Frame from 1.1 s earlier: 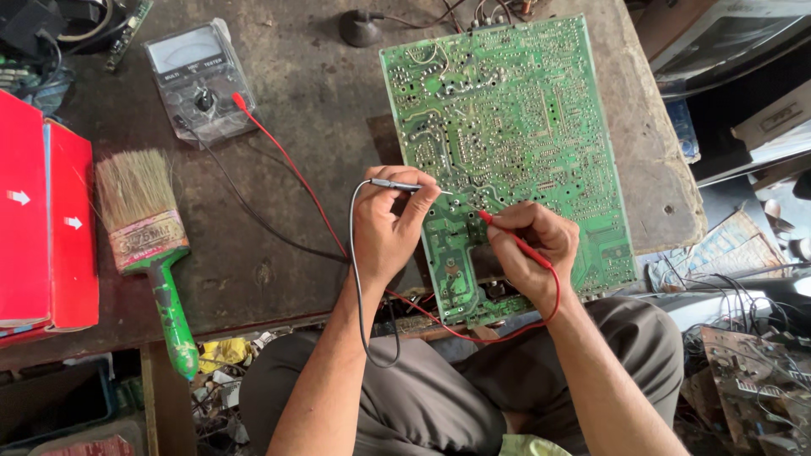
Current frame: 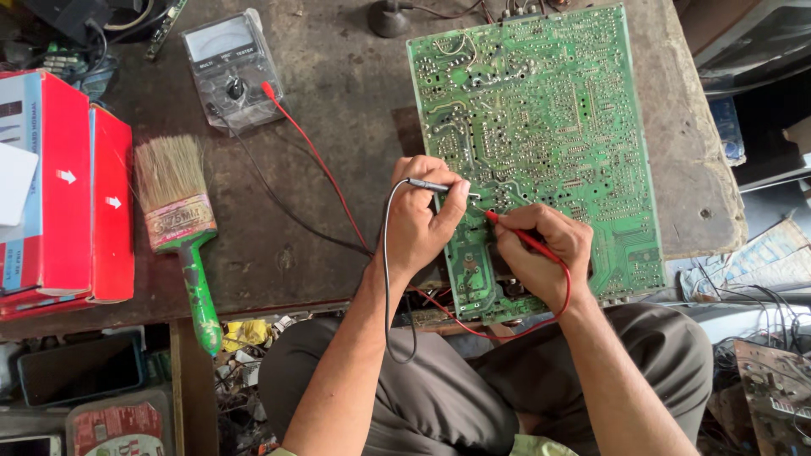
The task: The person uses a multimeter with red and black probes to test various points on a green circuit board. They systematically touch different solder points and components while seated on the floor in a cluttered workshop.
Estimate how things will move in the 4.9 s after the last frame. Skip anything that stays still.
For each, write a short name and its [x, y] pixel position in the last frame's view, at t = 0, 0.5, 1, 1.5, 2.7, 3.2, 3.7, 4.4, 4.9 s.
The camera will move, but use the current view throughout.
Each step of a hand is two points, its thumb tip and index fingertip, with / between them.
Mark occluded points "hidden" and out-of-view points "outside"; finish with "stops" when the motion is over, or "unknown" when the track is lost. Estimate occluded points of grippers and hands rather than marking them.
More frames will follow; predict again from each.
black multimeter probe: [437, 187] [436, 188] [424, 182] [432, 188] [426, 179] [436, 183] [437, 185] [420, 180] [417, 178]
left hand: [465, 187]/[457, 184] [465, 188]/[458, 186] [455, 182]/[449, 189] [464, 189]/[454, 190] [461, 178]/[452, 182] [468, 180]/[460, 183] [469, 184]/[460, 184] [455, 175]/[447, 180] [452, 174]/[445, 178]
right hand: [503, 225]/[506, 223] [504, 224]/[507, 222] [518, 232]/[519, 230] [508, 220]/[513, 218] [510, 234]/[514, 233] [503, 229]/[507, 230] [505, 224]/[508, 221] stops

